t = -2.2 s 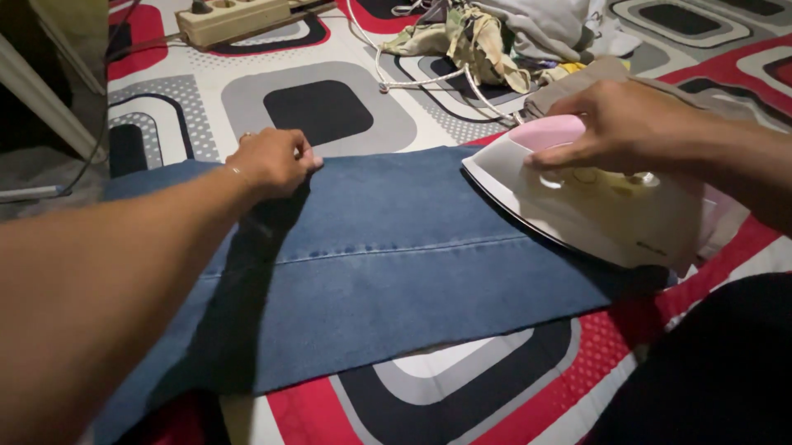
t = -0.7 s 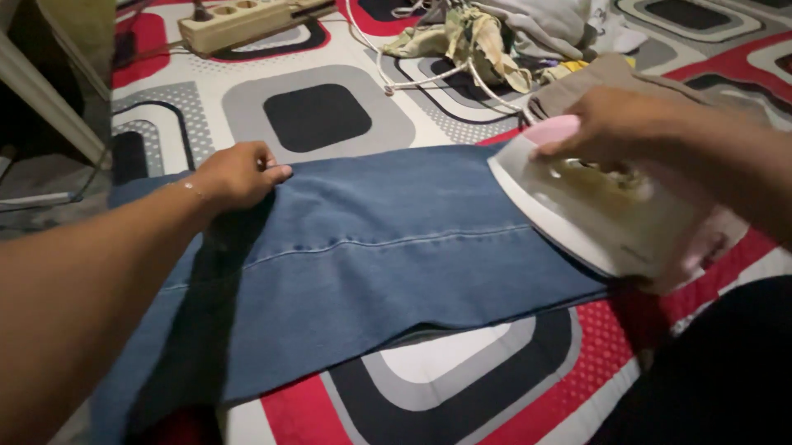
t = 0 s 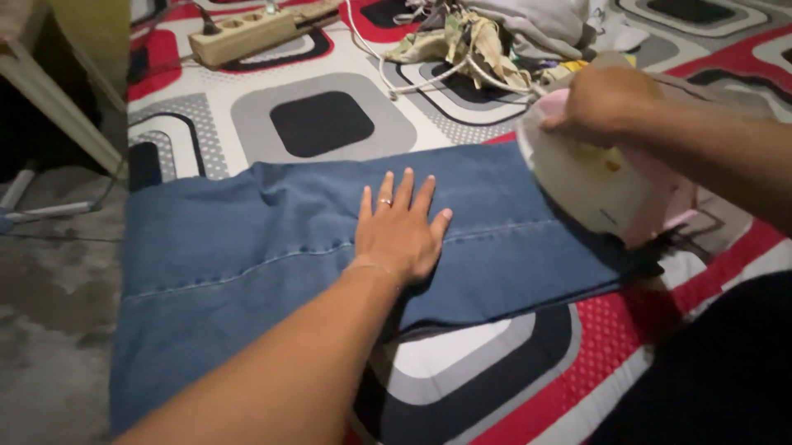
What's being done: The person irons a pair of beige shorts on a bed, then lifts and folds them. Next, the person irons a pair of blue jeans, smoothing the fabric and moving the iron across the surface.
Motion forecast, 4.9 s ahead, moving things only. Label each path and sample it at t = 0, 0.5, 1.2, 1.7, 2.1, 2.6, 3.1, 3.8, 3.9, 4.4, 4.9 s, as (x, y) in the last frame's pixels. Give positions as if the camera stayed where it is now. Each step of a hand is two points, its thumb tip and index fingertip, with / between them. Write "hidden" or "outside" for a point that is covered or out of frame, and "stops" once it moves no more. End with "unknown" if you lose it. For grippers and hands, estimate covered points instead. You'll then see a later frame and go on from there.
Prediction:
white and pink iron: (600, 177) (561, 185) (555, 189) (537, 181) (578, 194) (605, 194) (508, 264) (495, 261) (488, 282) (458, 328) (560, 238)
blue jeans: (340, 247) (346, 250) (342, 258) (313, 260) (314, 255) (325, 255) (321, 238) (308, 260) (310, 261) (311, 258) (330, 264)
left hand: (449, 213)/(430, 176) (453, 218)/(435, 179) (442, 239)/(425, 199) (420, 238)/(400, 196) (421, 238)/(401, 195) (431, 241)/(410, 197) (400, 327)/(365, 250) (225, 375)/(223, 343) (222, 383)/(211, 359) (198, 385)/(189, 375) (240, 389)/(217, 384)
right hand: (544, 135)/(587, 131) (503, 146)/(553, 153) (508, 136)/(543, 155) (483, 135)/(523, 148) (512, 145)/(551, 145) (557, 137)/(599, 148) (468, 250)/(450, 204) (437, 250)/(433, 211) (433, 284)/(417, 243) (394, 335)/(370, 281) (503, 246)/(488, 196)

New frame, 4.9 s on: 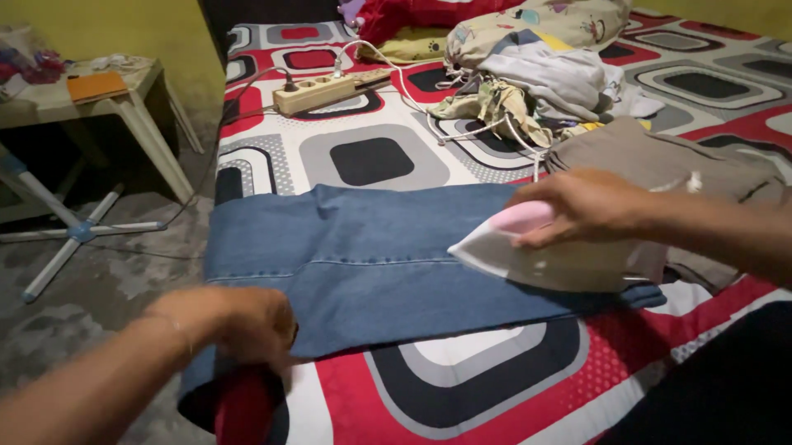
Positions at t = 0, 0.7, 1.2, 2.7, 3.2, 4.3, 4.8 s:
white and pink iron: (559, 251) (535, 203) (431, 202) (546, 217) (510, 263) (581, 195) (539, 236)
blue jeans: (371, 266) (367, 259) (385, 267) (392, 274) (388, 271) (375, 253) (380, 259)
left hand: (295, 357)/(276, 353) (410, 263)/(394, 229) (357, 249)/(354, 230) (370, 222)/(354, 201) (382, 261)/(371, 243) (214, 232)/(191, 251) (426, 257)/(413, 223)
right hand: (511, 254)/(502, 218) (479, 175)/(499, 167) (383, 189)/(393, 157) (494, 190)/(508, 177) (456, 246)/(464, 223) (530, 151)/(546, 135) (489, 196)/(524, 197)

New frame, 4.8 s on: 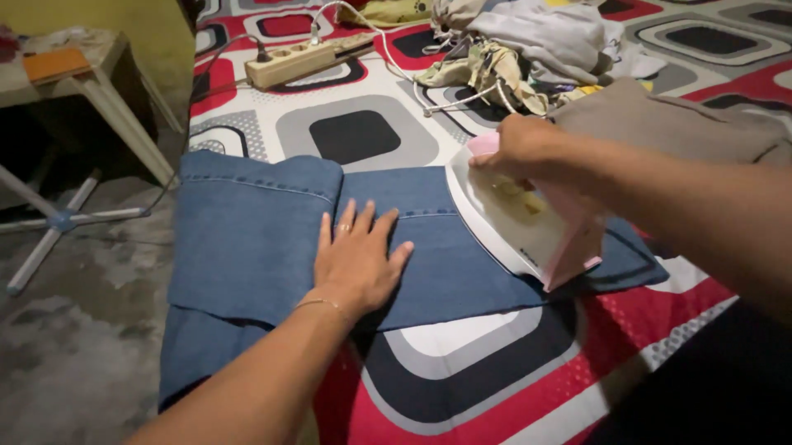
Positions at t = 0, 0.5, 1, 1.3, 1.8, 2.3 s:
white and pink iron: (526, 213) (528, 186) (592, 201) (497, 261) (475, 292) (406, 277)
blue jeans: (353, 247) (362, 246) (349, 245) (330, 234) (338, 245) (310, 241)
left hand: (403, 243)/(388, 205) (403, 241)/(383, 203) (389, 244)/(369, 205) (357, 238)/(353, 199) (294, 260)/(264, 194) (239, 232)/(228, 206)
right hand: (471, 171)/(509, 170) (476, 146)/(514, 148) (538, 153)/(577, 161) (470, 250)/(448, 218) (434, 280)/(410, 246) (367, 255)/(355, 228)

